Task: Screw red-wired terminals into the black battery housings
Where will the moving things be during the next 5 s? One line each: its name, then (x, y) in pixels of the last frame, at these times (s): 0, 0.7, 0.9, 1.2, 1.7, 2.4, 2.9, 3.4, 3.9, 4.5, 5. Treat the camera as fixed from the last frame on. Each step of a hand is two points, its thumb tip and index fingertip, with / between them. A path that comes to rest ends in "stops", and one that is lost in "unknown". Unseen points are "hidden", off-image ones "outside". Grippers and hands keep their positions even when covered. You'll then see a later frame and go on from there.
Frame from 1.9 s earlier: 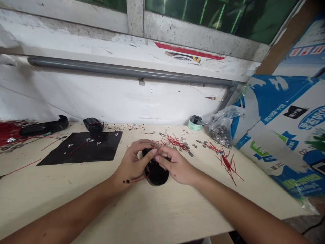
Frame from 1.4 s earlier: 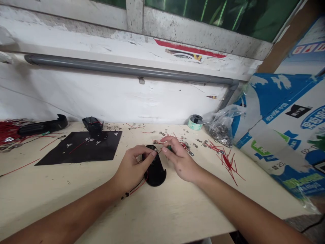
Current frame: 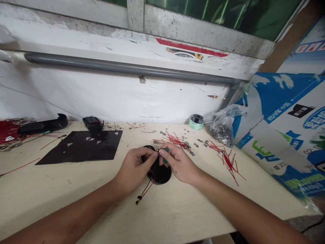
small green tool: (166, 157) (165, 155) (165, 153) (167, 152) (168, 150) (173, 145) (170, 152) stops
red wire harness with terminals: (149, 184) (145, 185) (145, 185) (142, 185) (143, 184) (142, 179) (139, 185) (149, 160) (149, 161) (142, 186) (141, 187)
left hand: (159, 152)/(162, 163) (160, 153)/(164, 163) (160, 153)/(164, 163) (162, 154)/(163, 165) (161, 154)/(161, 158) (155, 150)/(154, 154) (156, 153)/(156, 158) (157, 156)/(159, 160) (158, 157)/(159, 160) (158, 157)/(161, 164) (158, 157)/(156, 166)
right hand: (160, 149)/(160, 155) (160, 151)/(160, 156) (160, 151)/(160, 157) (160, 151)/(160, 155) (161, 148)/(161, 153) (165, 146)/(164, 148) (162, 154)/(166, 161) (163, 153)/(168, 160) (164, 153)/(168, 159) (163, 154)/(167, 159) (162, 153)/(165, 159)

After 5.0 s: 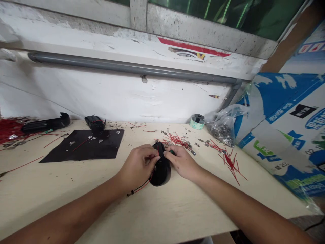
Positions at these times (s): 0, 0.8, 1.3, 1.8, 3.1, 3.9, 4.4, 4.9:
black battery housing: (160, 165) (160, 155) (158, 157) (158, 160) (157, 161) (162, 160) stops
small green tool: (172, 152) (169, 148) (166, 145) (166, 157) (165, 160) (174, 149) (175, 150) (172, 151)
red wire harness with terminals: (143, 185) (143, 171) (146, 179) (142, 180) (142, 180) (154, 184) (146, 184) (155, 155)
left hand: (160, 156)/(158, 165) (159, 149)/(159, 141) (160, 150)/(161, 143) (162, 151)/(162, 147) (164, 152)/(162, 149) (162, 152)/(155, 137) (161, 155)/(164, 159) (160, 154)/(162, 158)
right hand: (164, 152)/(167, 158) (165, 145)/(169, 152) (166, 146)/(165, 143) (161, 151)/(165, 151) (159, 152)/(166, 154) (163, 146)/(167, 153) (163, 148)/(173, 155) (163, 147)/(169, 156)

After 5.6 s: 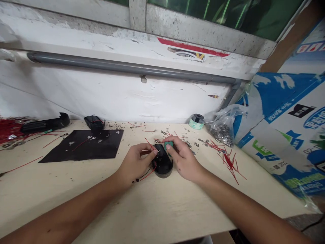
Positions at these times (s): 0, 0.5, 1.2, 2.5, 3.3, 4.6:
small green tool: (169, 145) (164, 152) (166, 152) (172, 153) (172, 153) (166, 158)
red wire harness with terminals: (148, 172) (148, 177) (148, 178) (144, 184) (144, 185) (142, 180)
left hand: (159, 150)/(157, 155) (157, 151)/(158, 155) (158, 152)/(161, 157) (158, 153)/(159, 159) (159, 155)/(161, 162) (162, 151)/(161, 146)
right hand: (168, 145)/(163, 143) (161, 152)/(160, 148) (164, 152)/(161, 152) (163, 151)/(167, 157) (164, 151)/(167, 157) (162, 152)/(164, 151)

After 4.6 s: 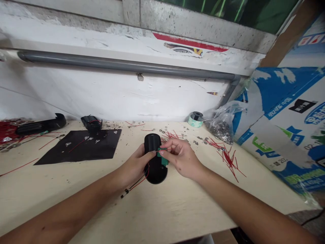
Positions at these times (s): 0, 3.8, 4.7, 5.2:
black battery housing: (42, 125) (131, 155) (165, 151) (165, 151)
left hand: (159, 150)/(159, 145) (126, 165)/(131, 148) (42, 126)/(35, 135) unknown
right hand: (159, 151)/(162, 150) (213, 223)/(198, 204) (167, 147)/(173, 149) (165, 147)/(172, 148)

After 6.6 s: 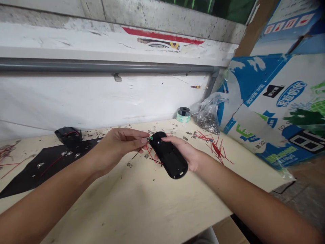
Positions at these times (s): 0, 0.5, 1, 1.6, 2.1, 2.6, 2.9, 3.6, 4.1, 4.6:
black battery housing: (169, 155) (166, 148) (165, 154) (165, 154) (163, 156) (165, 163) (164, 163) (164, 165) stops
red wire harness with terminals: (146, 148) (141, 151) (146, 156) (158, 142) (136, 149) (156, 173) (155, 176) (156, 173) (158, 173) (160, 174)
left hand: (149, 141)/(151, 138) (142, 137)/(144, 136) (154, 151)/(154, 150) (152, 161)/(159, 126) (151, 142)/(146, 137) (151, 155)/(161, 157) (153, 155)/(158, 157) (152, 155)/(157, 158) (153, 155)/(158, 157) (152, 157)/(159, 158)
right hand: (163, 138)/(155, 147) (164, 132)/(154, 141) (162, 135)/(153, 144) (162, 135)/(152, 140) (160, 137)/(149, 144) (159, 143)/(150, 152) (156, 146)/(149, 155) (155, 147)/(148, 159) stops

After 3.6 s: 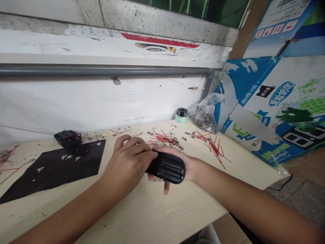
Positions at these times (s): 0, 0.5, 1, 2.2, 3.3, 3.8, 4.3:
black battery housing: (164, 165) (164, 165) (165, 166) (165, 158) (149, 146) (146, 149) (148, 155)
red wire harness with terminals: (156, 173) (158, 173) (160, 174) (156, 157) (140, 148) (141, 151) (146, 159)
left hand: (152, 155)/(157, 159) (152, 156)/(158, 157) (152, 157)/(159, 158) (146, 151)/(157, 142) (138, 153)/(141, 150) (137, 155)/(139, 149) (144, 163)/(143, 154)
right hand: (154, 148)/(148, 160) (155, 148)/(149, 160) (155, 149)/(149, 160) (158, 144)/(149, 156) (159, 144)/(158, 139) (159, 141)/(158, 146) (158, 144)/(156, 143)

